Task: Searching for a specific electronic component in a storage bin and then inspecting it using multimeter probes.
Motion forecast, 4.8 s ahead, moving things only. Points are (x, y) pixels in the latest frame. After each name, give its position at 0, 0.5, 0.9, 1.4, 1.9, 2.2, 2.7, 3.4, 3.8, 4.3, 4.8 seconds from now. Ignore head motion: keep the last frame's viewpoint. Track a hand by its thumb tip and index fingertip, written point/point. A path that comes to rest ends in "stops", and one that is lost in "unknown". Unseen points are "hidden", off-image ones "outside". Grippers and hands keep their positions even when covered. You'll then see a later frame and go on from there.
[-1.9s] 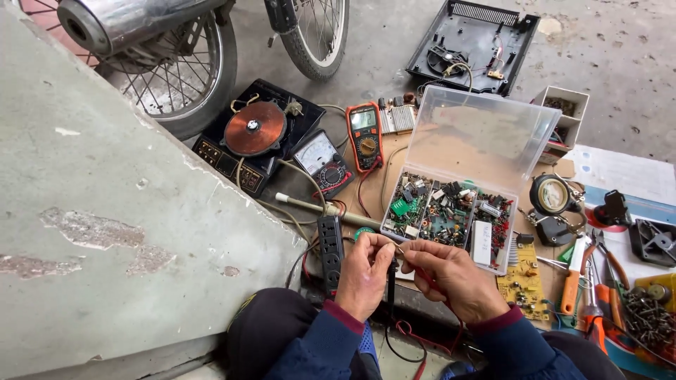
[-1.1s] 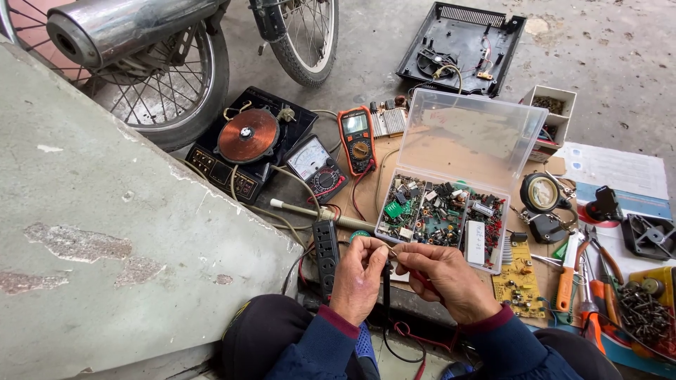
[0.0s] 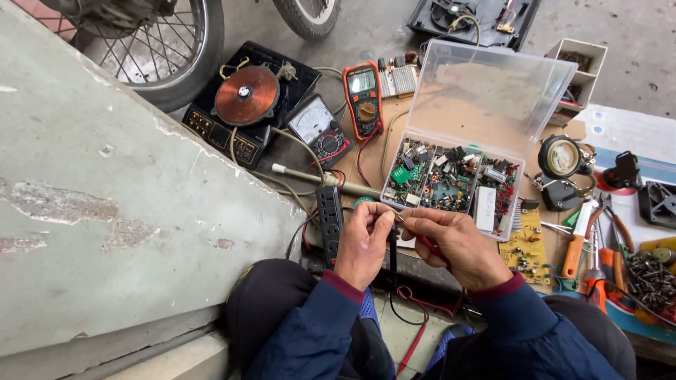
black multimeter probe: (392, 245) (395, 246) (395, 251) (396, 256) (396, 255) (396, 255) (395, 255) (387, 243) (411, 271) (408, 265) (404, 258)
small component with wire leads: (397, 214) (397, 215) (397, 219) (397, 220) (397, 221) (396, 221) (395, 221) (366, 214) (400, 254) (419, 264) hidden
left hand: (390, 214)/(390, 215) (390, 215)/(391, 214) (390, 218)/(392, 219) (391, 223)/(392, 221) (391, 224)/(392, 221) (391, 223)/(392, 221) (389, 224)/(391, 222) (363, 222)/(367, 218) (396, 259)/(391, 259) (415, 267)/(409, 265) (388, 237)/(390, 236)
right hand: (411, 223)/(399, 213) (411, 222)/(400, 214) (411, 226)/(400, 218) (413, 229)/(399, 224) (414, 227)/(399, 223) (414, 228)/(400, 224) (411, 228)/(400, 226) (382, 126)/(383, 124) (373, 127)/(377, 123) (376, 123)/(375, 120) (379, 111)/(381, 105)

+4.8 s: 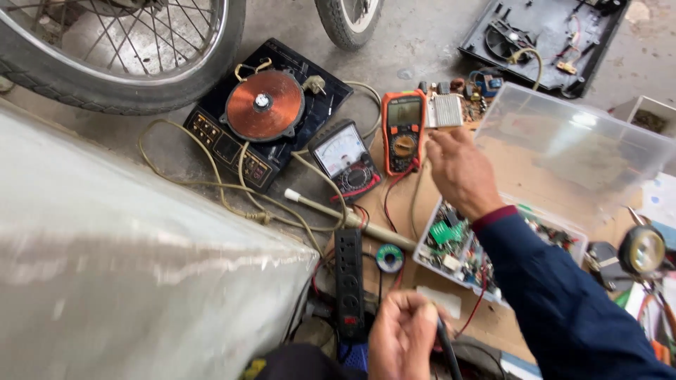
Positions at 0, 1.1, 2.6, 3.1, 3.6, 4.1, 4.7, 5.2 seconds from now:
black multimeter probe: (446, 344) (433, 337) (436, 347) (435, 345) (436, 348) outside outside (470, 376)
small component with wire leads: hidden (444, 296) (447, 307) (447, 306) (443, 302) (455, 310) (524, 268) (481, 228)
left hand: (428, 313)/(427, 308) (441, 300)/(435, 293) (440, 314)/(436, 307) (440, 313)/(436, 306) (435, 307)/(432, 299) (452, 315)/(453, 309) (519, 280)/(516, 275) (480, 236)/(477, 238)
right hand: (430, 145)/(430, 135) (465, 325)/(453, 313) (469, 324)/(451, 313) (469, 324)/(450, 311) (473, 328)/(451, 315) outside outside outside

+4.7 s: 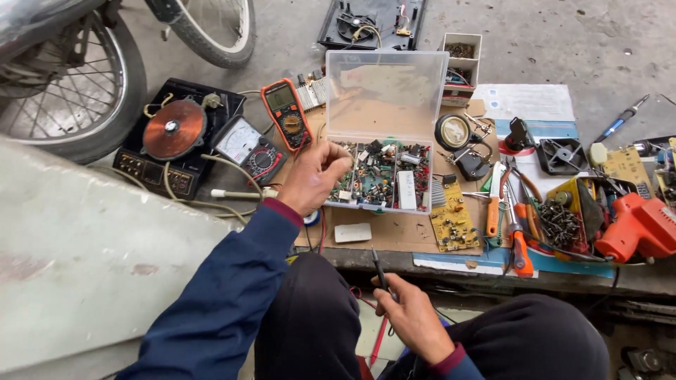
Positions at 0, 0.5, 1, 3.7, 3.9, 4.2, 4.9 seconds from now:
black multimeter probe: (381, 277) (389, 271) (377, 278) hidden (367, 295) (361, 283) (376, 264)
small component with wire leads: (350, 157) (364, 159) hidden hidden hidden hidden hidden
left hand: (348, 166)/(349, 165) (363, 165)/(365, 168) (366, 164)/(368, 168) (287, 130)/(287, 137) (281, 126)/(284, 137) (352, 170)/(351, 169) (353, 183)/(356, 179)

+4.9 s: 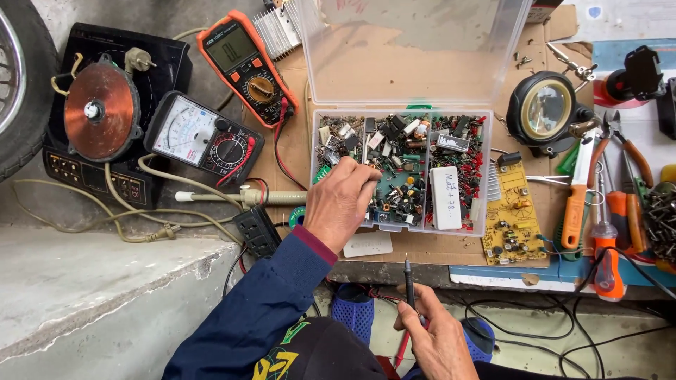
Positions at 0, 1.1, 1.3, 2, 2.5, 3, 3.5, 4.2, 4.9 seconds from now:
black multimeter probe: (409, 287) (405, 286) (403, 287) (398, 289) stops
left hand: (370, 184)/(375, 178) (388, 192)/(386, 191) (390, 194)/(391, 192) (397, 191)/(395, 193) (387, 173)/(388, 181) (395, 154)/(388, 177) (396, 187)/(398, 187) (398, 200)/(395, 203) (399, 194)/(391, 199)

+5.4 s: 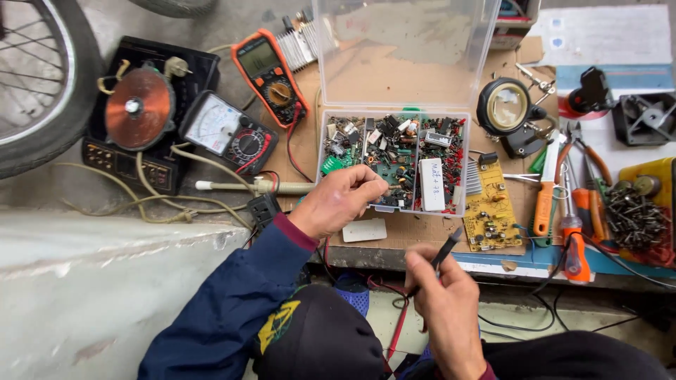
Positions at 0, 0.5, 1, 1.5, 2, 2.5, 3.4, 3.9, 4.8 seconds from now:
black multimeter probe: (441, 255) (472, 271) (440, 270) (398, 267) (395, 274) (358, 288) stops
small component with wire leads: (389, 187) (420, 258) (395, 266) (364, 264) (355, 280) (346, 255) (347, 253) (345, 255) (337, 251)
left hand: (383, 188)/(379, 198) (407, 257)/(405, 263) (388, 260)/(390, 264) (356, 261)/(365, 251) (349, 265)/(357, 249) (333, 250)/(335, 240) (331, 247)/(335, 240) (333, 252)/(335, 238) (351, 263)/(337, 233)
right hand: (413, 261)/(405, 253) (438, 278)/(430, 263) (408, 277)/(405, 270) (372, 280)/(373, 286) (374, 284)/(367, 280) (349, 308)/(340, 290) (348, 301)/(342, 293) (349, 299)/(344, 300) (345, 299)/(339, 305)

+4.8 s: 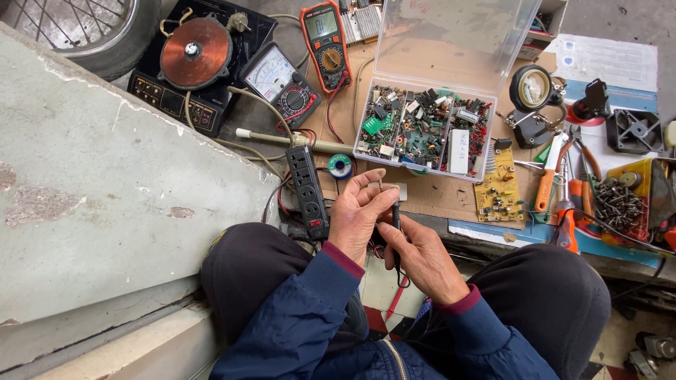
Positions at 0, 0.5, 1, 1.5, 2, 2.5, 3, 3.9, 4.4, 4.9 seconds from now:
red multimeter probe: hidden (442, 233) (433, 240) (433, 247) (434, 247) (427, 248) (426, 250) (424, 244) (421, 245) (422, 252)
small component with wire leads: (381, 187) (391, 190) (406, 200) (401, 202) (400, 199) (406, 205) (405, 205) (406, 207) (406, 213) (405, 220)
left hand: (395, 195)/(380, 174) (405, 201)/(389, 180) (403, 209)/(399, 199) (399, 211)/(398, 199) (399, 213)/(399, 196) (397, 216)/(399, 205) (397, 217)/(400, 204) (396, 218)/(401, 203) (397, 220)/(401, 203) (396, 231)/(402, 215)
right hand: (384, 227)/(373, 236) (465, 194)/(452, 181) (429, 203)/(423, 196) (437, 208)/(428, 211) (428, 217)/(417, 202) (423, 215)/(420, 205) (420, 217)/(415, 206) (420, 218)/(413, 206) (421, 225)/(409, 211) (426, 232)/(413, 222)

